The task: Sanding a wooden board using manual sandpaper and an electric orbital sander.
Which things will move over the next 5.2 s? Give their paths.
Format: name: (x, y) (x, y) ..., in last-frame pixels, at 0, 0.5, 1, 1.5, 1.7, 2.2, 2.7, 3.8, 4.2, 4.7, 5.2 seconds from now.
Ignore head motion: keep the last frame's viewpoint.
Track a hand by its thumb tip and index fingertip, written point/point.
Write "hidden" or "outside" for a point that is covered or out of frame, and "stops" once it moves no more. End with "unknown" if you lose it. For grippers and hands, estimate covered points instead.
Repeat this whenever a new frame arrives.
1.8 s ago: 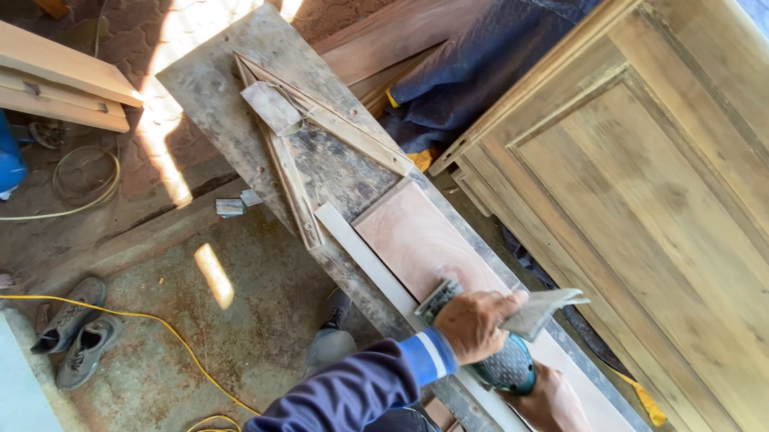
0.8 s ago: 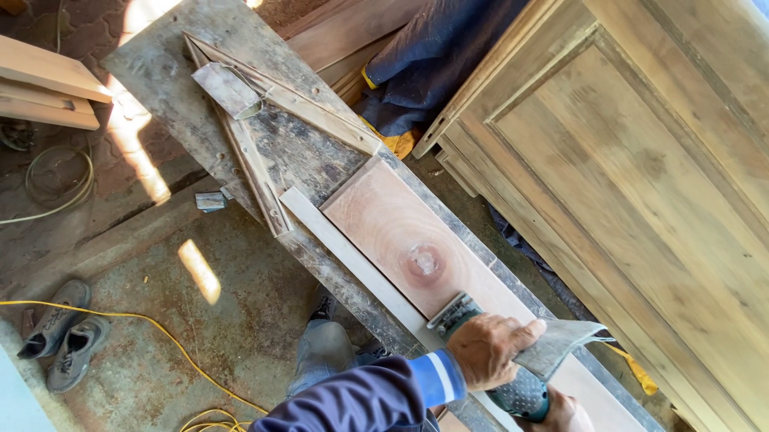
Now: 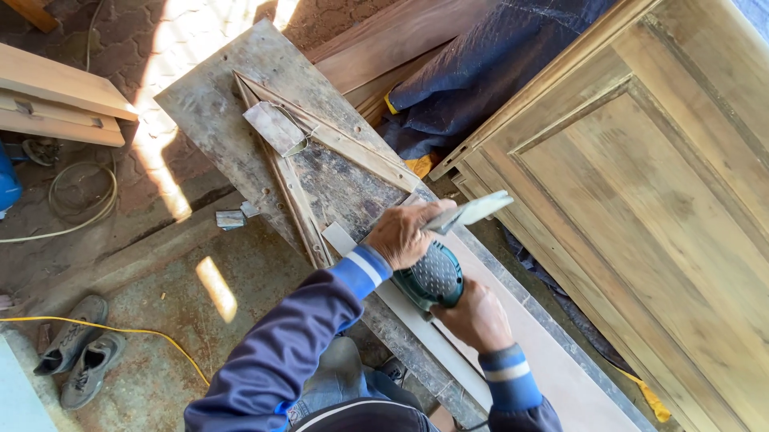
teal electric orbital sander: (428, 271) (465, 287) (485, 292) (439, 216) (425, 215) (395, 242) (440, 227) (417, 228) (440, 304) outside outside
folded gray sandpaper sheet: (470, 211) (515, 229) (537, 240) (483, 147) (466, 146) (430, 179) (485, 165) (455, 168) (478, 241) (615, 419) outside
left hand: (431, 227)/(450, 202) (478, 237)/(491, 224) (502, 251)/(514, 230) (450, 162)/(459, 143) (431, 163)/(443, 141) (394, 195)/(408, 171) (448, 177)/(460, 161) (423, 179)/(433, 162) (445, 256)/(455, 238) (572, 427)/(587, 415) outside
right hand: (435, 308)/(447, 293) (471, 324)/(482, 312) (488, 329)/(498, 314) (446, 250)/(459, 241) (433, 251)/(447, 238) (405, 280)/(418, 264) (443, 265)/(458, 252) (425, 267)/(437, 253) (448, 343)/(460, 325) outside outside

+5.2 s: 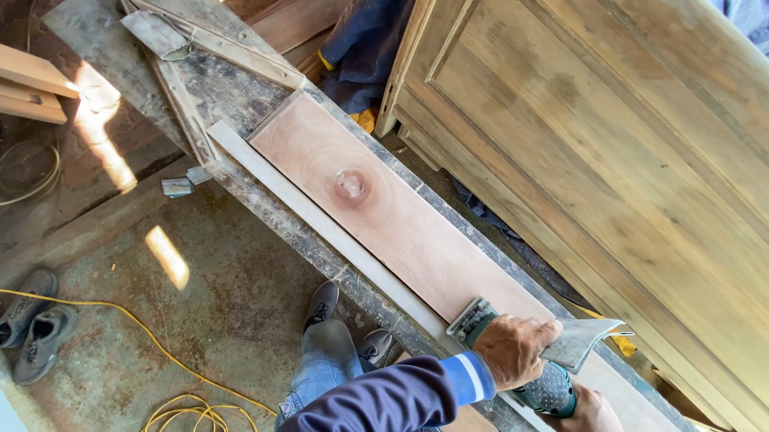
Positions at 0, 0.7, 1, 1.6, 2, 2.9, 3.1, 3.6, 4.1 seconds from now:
teal electric orbital sander: (531, 377) (427, 277) (373, 226) (426, 282) (504, 346) (437, 279) (392, 247) (324, 193) (414, 262)
folded gray sandpaper sheet: (579, 340) (458, 220) (403, 163) (453, 222) (548, 299) (468, 222) (420, 191) (350, 124) (448, 201)
left hand: (542, 350)/(557, 324) (429, 231)/(438, 221) (372, 174)/(383, 164) (423, 234)/(430, 224) (509, 310)/(519, 291) (434, 238)/(446, 216) (392, 201)/(398, 188) (321, 145)/(324, 128) (414, 215)/(421, 199)
right hand: (536, 412)/(545, 380) (432, 312)/(447, 297) (386, 262)/(398, 246) (434, 317)/(445, 300) (513, 385)/(520, 363) (444, 312)/(459, 298) (398, 279)/(415, 266) (337, 227)/(353, 214) (422, 298)/(432, 286)

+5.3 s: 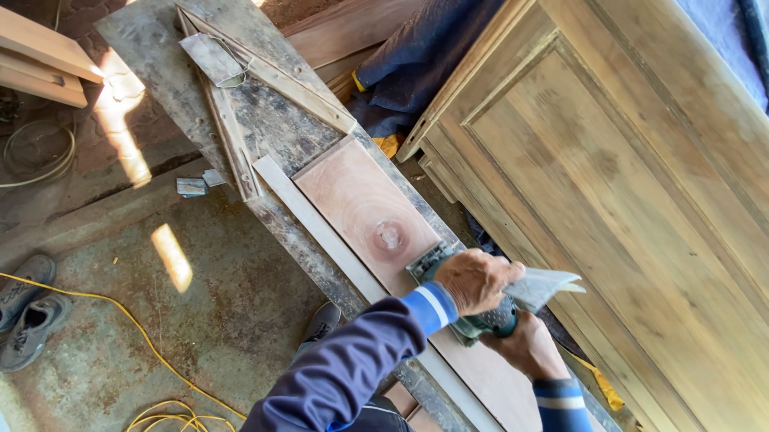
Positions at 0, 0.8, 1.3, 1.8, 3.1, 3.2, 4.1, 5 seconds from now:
teal electric orbital sander: (481, 307) (403, 184) (485, 282) (611, 431) (480, 301) (461, 287) (537, 417) (498, 345)
folded gray sandpaper sheet: (541, 286) (452, 135) (543, 250) outside (535, 267) (514, 250) (616, 421) (555, 316)
left hand: (503, 285)/(512, 272) (421, 149)/(423, 128) (507, 254)/(514, 240) (675, 419)/(664, 415) (499, 269)/(505, 258) (477, 256)/(484, 242) (581, 409)/(584, 397) (515, 321)/(532, 303)
right hand: (482, 339)/(500, 311) (407, 213)/(419, 203) (485, 309)/(497, 303) outside (484, 332)/(494, 314) (465, 317)/(477, 300) outside/(553, 409) (496, 373)/(507, 351)

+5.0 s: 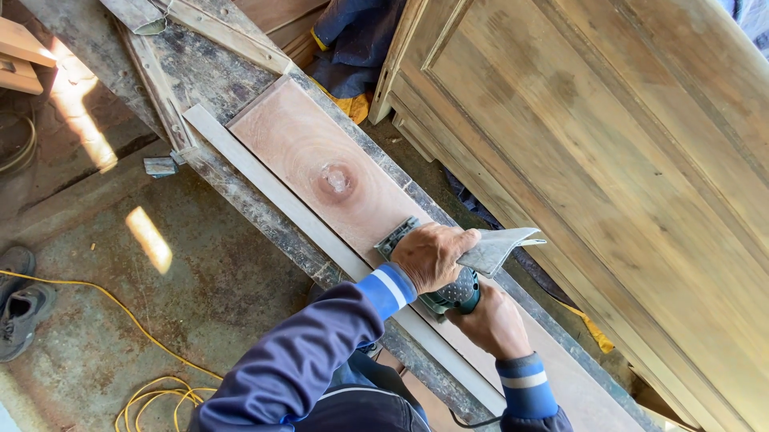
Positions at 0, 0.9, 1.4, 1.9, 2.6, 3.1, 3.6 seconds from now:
teal electric orbital sander: (447, 284) (435, 304) (327, 206) (333, 216) (484, 371) outside (563, 424)
folded gray sandpaper sheet: (499, 247) (488, 268) (365, 149) (370, 162) (546, 355) outside outside
left hand: (461, 257)/(473, 236) (449, 274)/(455, 263) (333, 167)/(334, 148) (331, 178)/(337, 161) (508, 350)/(517, 335) outside outside/(624, 423)
right hand: (448, 314)/(460, 292) (440, 334)/(451, 312) (335, 233)/(351, 215) (340, 245)/(355, 226) (492, 402)/(511, 363) unknown

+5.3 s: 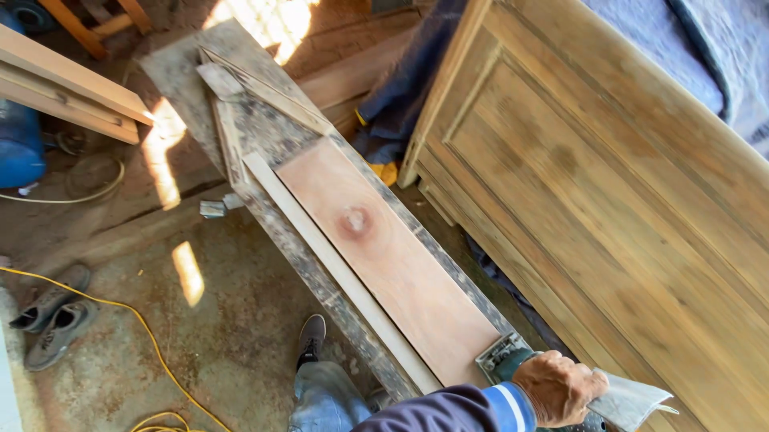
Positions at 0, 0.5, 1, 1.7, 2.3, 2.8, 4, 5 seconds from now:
teal electric orbital sander: (541, 394) (452, 298) (358, 175) (311, 126) (405, 219) (373, 170) (461, 294) (372, 175)
folded gray sandpaper sheet: (630, 401) (494, 257) (393, 132) (341, 84) (447, 181) (413, 130) (509, 265) (405, 131)
left hand: (588, 397)/(595, 376) (462, 266)/(466, 249) (366, 144)/(369, 128) (318, 98)/(322, 77) (427, 175)/(426, 175) (389, 129)/(391, 126) (489, 254)/(482, 256) (380, 142)/(382, 128)

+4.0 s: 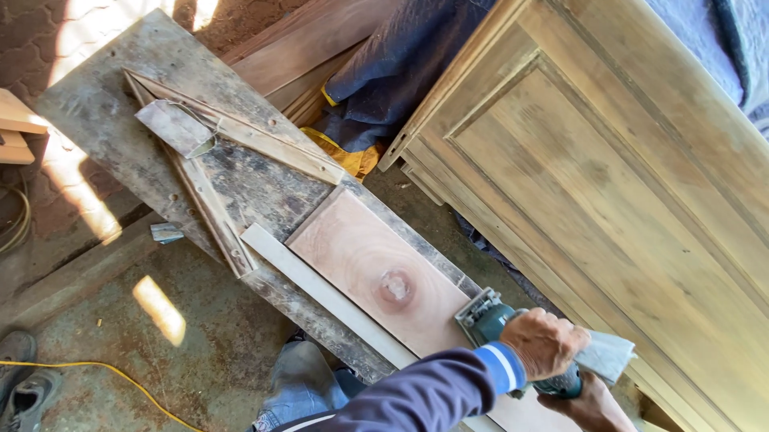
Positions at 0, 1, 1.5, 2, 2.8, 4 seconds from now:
teal electric orbital sander: (532, 358) (431, 256) (367, 205) (450, 281) (581, 404) (368, 261)
folded gray sandpaper sheet: (604, 354) (473, 214) (401, 158) (500, 247) (668, 414) (409, 219)
left hand: (578, 339)/(567, 337) (441, 224)/(442, 209) (374, 173)/(375, 153) (465, 246)/(468, 236) (640, 396)/(633, 391) (378, 227)/(380, 213)
right hand: (539, 397)/(554, 370) (438, 284)/(445, 262) (376, 237)/(388, 221) (452, 310)/(467, 291) outside/(598, 426) (376, 290)/(388, 271)

